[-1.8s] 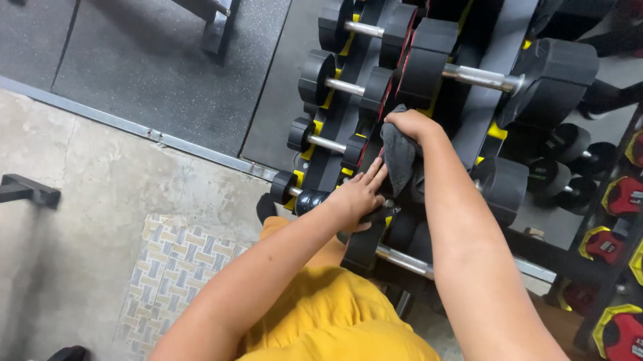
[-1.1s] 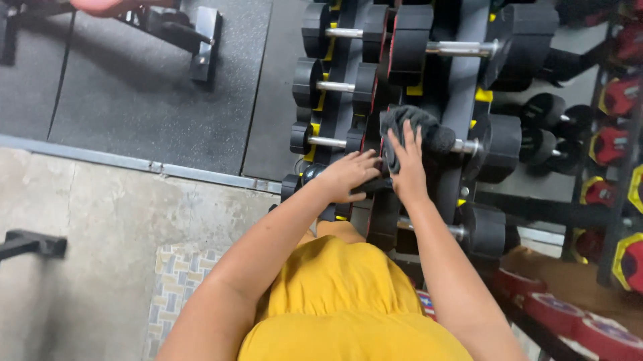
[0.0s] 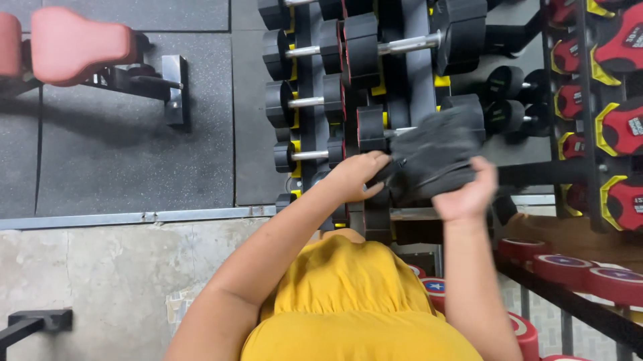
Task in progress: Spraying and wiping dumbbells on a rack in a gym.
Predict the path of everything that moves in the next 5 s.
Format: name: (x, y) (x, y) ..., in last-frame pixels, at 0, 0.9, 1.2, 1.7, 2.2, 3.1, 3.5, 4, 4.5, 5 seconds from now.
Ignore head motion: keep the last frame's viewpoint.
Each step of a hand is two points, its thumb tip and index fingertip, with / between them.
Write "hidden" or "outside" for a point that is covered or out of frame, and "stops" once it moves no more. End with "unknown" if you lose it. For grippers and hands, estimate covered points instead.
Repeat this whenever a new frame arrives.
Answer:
dark gray cleaning cloth: (436, 155) (447, 132) (443, 132) (457, 123) (458, 124) (437, 132) (464, 125) (463, 127) (449, 145) (454, 136)
left hand: (382, 186)/(389, 160) (372, 191)/(381, 141) (369, 194)/(378, 144) (374, 184)/(378, 140) (375, 185)/(379, 140) (375, 186)/(378, 139) (378, 182)/(383, 138) stops
right hand: (479, 155)/(456, 135) (430, 105)/(448, 94) (423, 106)/(442, 108) (430, 151)/(456, 124) (435, 142)/(460, 116) (425, 100)/(441, 105) (433, 147)/(444, 119) (439, 142)/(463, 115) (451, 96)/(456, 97) (435, 136)/(486, 114)

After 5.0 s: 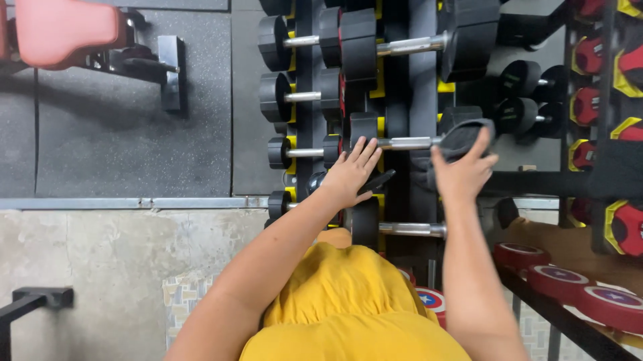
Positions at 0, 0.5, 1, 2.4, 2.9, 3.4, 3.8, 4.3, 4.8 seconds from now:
dark gray cleaning cloth: (454, 148) (450, 160) (458, 162) (467, 139) (467, 166) (432, 184) (432, 180) (425, 161) (437, 180)
black spray bottle: (342, 185) (342, 188) (340, 188) (340, 189) (342, 189) (337, 189) (339, 186) (351, 184) (358, 185)
right hand: (433, 147)/(491, 126) (477, 101)/(496, 115) (446, 157)/(485, 144) (433, 128)/(448, 107) (423, 197)/(427, 178) (399, 198)/(413, 179) (386, 198)/(391, 181) (388, 152)/(392, 133) (384, 190)/(401, 160)

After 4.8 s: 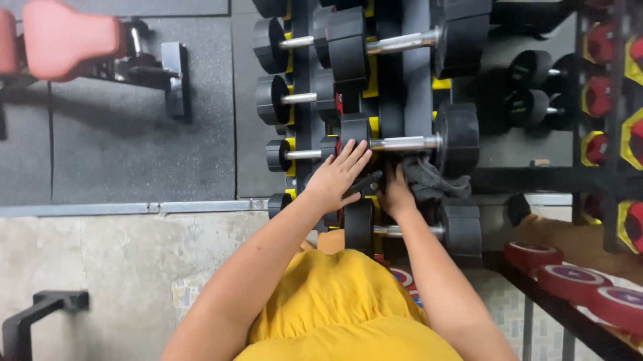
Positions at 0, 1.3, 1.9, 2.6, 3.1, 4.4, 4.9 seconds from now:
dark gray cleaning cloth: (427, 178) (405, 112) (400, 75) (399, 116) (403, 107) (417, 114) (407, 159)
black spray bottle: (340, 188) (329, 189) (320, 190) (324, 192) (321, 196) (322, 189) (320, 198)
left hand: (358, 197)/(369, 150) (352, 205)/(364, 153) (348, 209)/(359, 154) (350, 205)/(362, 155) (347, 210)/(358, 157) (349, 200)/(361, 154) (345, 208)/(355, 162)
right hand: (373, 190)/(390, 160) (381, 134)/(389, 118) (381, 90)/(383, 64) (383, 143)/(389, 134) (377, 131)/(390, 103) (457, 99)/(461, 75) (382, 168)/(376, 136)

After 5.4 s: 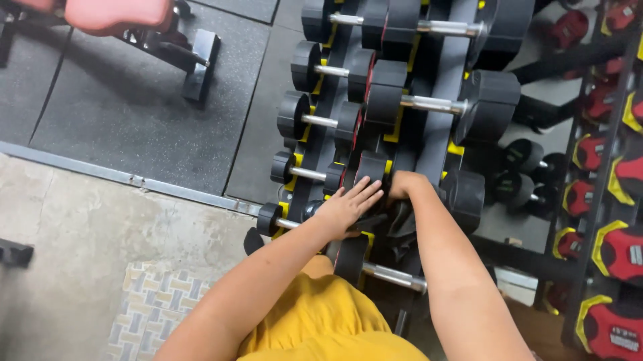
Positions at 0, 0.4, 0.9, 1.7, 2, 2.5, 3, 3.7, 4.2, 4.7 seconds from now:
dark gray cleaning cloth: (404, 213) (421, 199) (397, 196) (324, 160) (316, 170) (331, 167) (365, 160) (373, 152) (371, 154) (367, 163)
black spray bottle: (337, 215) (338, 210) (332, 213) (302, 204) (308, 217) (326, 214) (352, 205) (359, 187) (358, 192) (355, 201)
black dumbbell with chrome handle: (419, 190) (419, 190) (419, 190) (419, 190) (427, 192) (424, 199) (430, 203) (436, 200) (434, 197) (438, 195)
left hand: (356, 237)/(382, 192) (361, 228)/(385, 187) (359, 224)/(362, 209) (321, 188)/(322, 180) (323, 202)/(325, 191) (341, 197)/(339, 188) (376, 190)/(368, 181) (381, 190)/(373, 178) (380, 194)/(376, 178) (380, 208)/(373, 181)
right hand: (390, 205)/(397, 193) (399, 186)/(399, 176) (403, 196)/(409, 182) (413, 191)/(417, 168) (407, 201)/(408, 188) (398, 206)/(407, 201) (406, 206)/(411, 203) (415, 205)/(417, 200) (417, 198)/(417, 193) (418, 200)/(420, 189)

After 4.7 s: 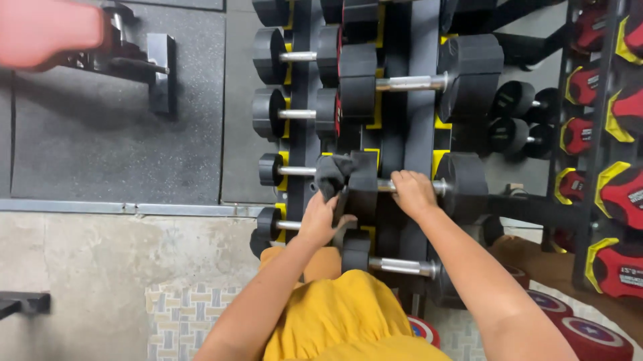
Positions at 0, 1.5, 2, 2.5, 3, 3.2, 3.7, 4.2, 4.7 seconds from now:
dark gray cleaning cloth: (334, 173) (321, 170) (318, 171) (310, 200) (354, 195) (434, 169) (362, 171) (352, 164) (352, 159)
black spray bottle: (330, 216) (323, 213) (306, 216) (270, 250) (269, 247) (260, 219) (290, 231) (271, 245) (279, 228)
left hand: (356, 218)/(344, 190) (345, 207)/(333, 188) (321, 211)/(323, 205) (281, 249)/(288, 250) (281, 242)/(306, 215) (273, 217)/(279, 215) (312, 233)/(316, 224) (290, 250)/(291, 234) (303, 228)/(308, 221)
right hand: (396, 192)/(396, 181) (385, 193)/(386, 190) (387, 188)/(389, 163) (321, 214)/(324, 185) (360, 197)/(355, 186) (443, 171)/(439, 158) (332, 174)/(333, 149) (337, 149)/(346, 147) (350, 173)/(353, 153)

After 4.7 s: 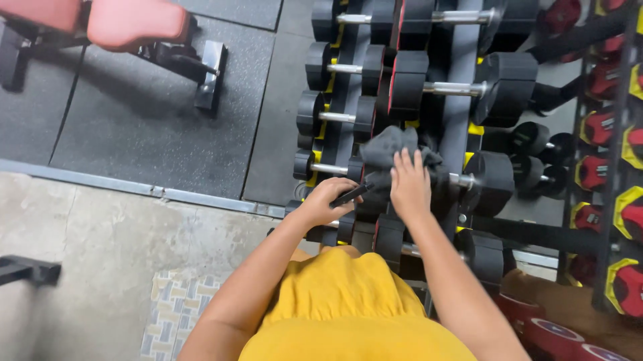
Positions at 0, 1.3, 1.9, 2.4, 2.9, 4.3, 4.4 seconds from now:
dark gray cleaning cloth: (397, 158) (390, 171) (413, 189) (416, 210) (583, 201) (475, 171) (474, 174)
black spray bottle: (330, 204) (332, 220) (351, 217) (354, 217) (372, 201) (364, 194) (361, 195)
left hand: (352, 206)/(357, 200) (350, 219)/(354, 206) (371, 223)/(377, 191) (372, 224)/(391, 199) (391, 215)/(416, 182) (393, 212)/(405, 172) (392, 212)/(405, 173)
right hand: (393, 170)/(397, 154) (381, 147)/(390, 154) (429, 193)/(414, 199) (441, 197)/(425, 187) (532, 192)/(564, 189) (456, 198)/(485, 175) (454, 201)/(488, 178)

